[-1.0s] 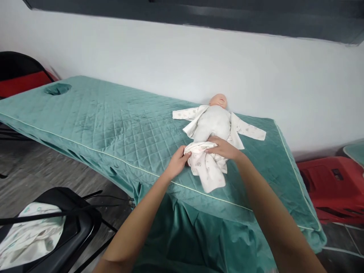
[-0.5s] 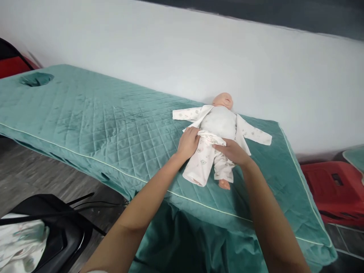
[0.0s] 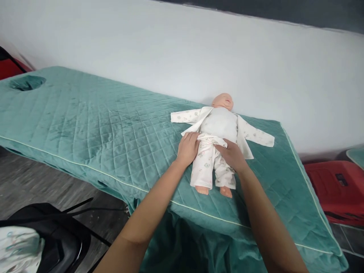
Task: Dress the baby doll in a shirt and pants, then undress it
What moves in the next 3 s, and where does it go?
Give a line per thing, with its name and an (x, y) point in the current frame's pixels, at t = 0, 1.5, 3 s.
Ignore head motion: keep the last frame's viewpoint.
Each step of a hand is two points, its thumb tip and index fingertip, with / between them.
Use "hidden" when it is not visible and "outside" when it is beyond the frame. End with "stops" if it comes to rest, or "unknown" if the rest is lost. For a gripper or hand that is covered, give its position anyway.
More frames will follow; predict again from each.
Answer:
left hand: (199, 140)/(201, 136) (190, 121)/(187, 122) (203, 136)/(202, 144)
right hand: (215, 144)/(213, 145) (225, 145)/(222, 142) (228, 155)/(232, 156)

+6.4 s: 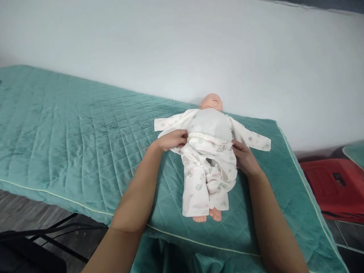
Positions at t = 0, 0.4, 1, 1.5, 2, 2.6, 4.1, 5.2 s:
left hand: (188, 145)/(191, 142) (193, 132)/(192, 130) (199, 143)/(198, 138) (199, 133)/(192, 134) (197, 125)/(192, 127) (191, 131)/(189, 133) (187, 131)/(186, 132) (187, 143)/(189, 141)
right hand: (229, 147)/(229, 147) (229, 146)/(231, 144) (226, 153)/(230, 148) (227, 145)/(231, 149) (226, 133)/(230, 138) (228, 140)/(229, 139) (228, 137)/(230, 143) (223, 143)/(222, 142)

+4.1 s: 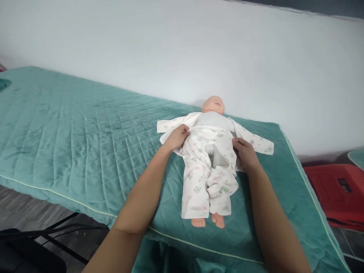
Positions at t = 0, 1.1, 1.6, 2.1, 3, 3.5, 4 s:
left hand: (189, 133)/(188, 134) (190, 145)/(191, 143) (189, 140)/(190, 140) (190, 143)/(196, 143) (201, 136)/(203, 134) stops
right hand: (230, 140)/(232, 146) (225, 145)/(224, 145) (231, 143)/(231, 146) (226, 146)/(222, 142) (226, 139)/(229, 138) (229, 140)/(231, 138) (232, 136)/(231, 139)

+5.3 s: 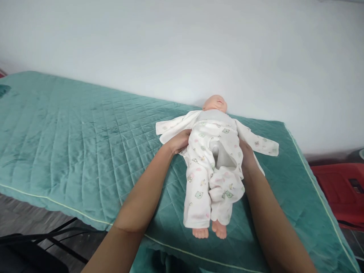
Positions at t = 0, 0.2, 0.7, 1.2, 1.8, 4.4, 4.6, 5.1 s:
white patterned baby pants: (214, 171) (213, 170) (213, 170) (211, 169) (209, 169) (209, 173) (207, 174) (206, 178)
right hand: (231, 137)/(227, 140) (231, 138)/(227, 138) (231, 135)/(226, 137) (230, 140)/(228, 138) (228, 146)/(228, 141) (229, 142)/(227, 138) (235, 142)/(233, 135) (225, 140)/(226, 136)

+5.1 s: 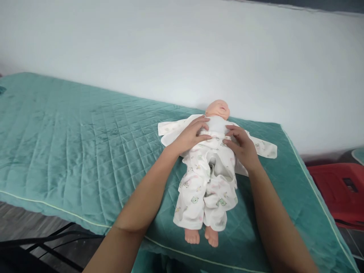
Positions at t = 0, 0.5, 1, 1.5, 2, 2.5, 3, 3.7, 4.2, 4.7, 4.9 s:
left hand: (213, 138)/(210, 133) (213, 129)/(206, 130) (213, 121)/(210, 120) (211, 122)/(208, 124) (221, 136)/(215, 134) (225, 135)/(227, 127) (221, 137)/(226, 129) (221, 137)/(225, 130) (221, 136)/(224, 130) (211, 127)/(215, 124) (208, 122)/(212, 122)
right hand: (225, 141)/(227, 138) (223, 136)/(229, 142) (224, 125)/(227, 127) (226, 128)/(226, 128) (235, 124)/(235, 126) (232, 134)/(229, 135) (231, 137)/(228, 136) (226, 130)/(225, 123) (226, 132)/(226, 124) (230, 132)/(229, 125) (232, 128)/(231, 127)

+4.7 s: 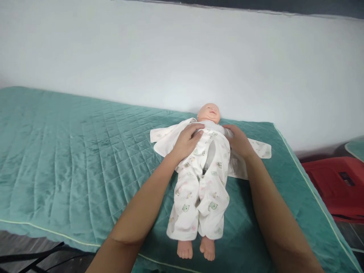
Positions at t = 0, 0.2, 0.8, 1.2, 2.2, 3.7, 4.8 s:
white patterned baby pants: (202, 180) (202, 180) (202, 182) (202, 182) (202, 174) (203, 193) (207, 185)
left hand: (202, 132)/(206, 129) (199, 126)/(203, 126) (198, 131)/(197, 133) (198, 129)/(193, 132) (192, 129)/(199, 127) (171, 250)/(176, 245) (206, 239)/(211, 237)
right hand: (222, 135)/(221, 128) (223, 132)/(222, 130) (220, 132)/(220, 133) (215, 135)/(221, 137) (222, 132)/(216, 128) (197, 260)/(190, 255) (231, 251)/(226, 249)

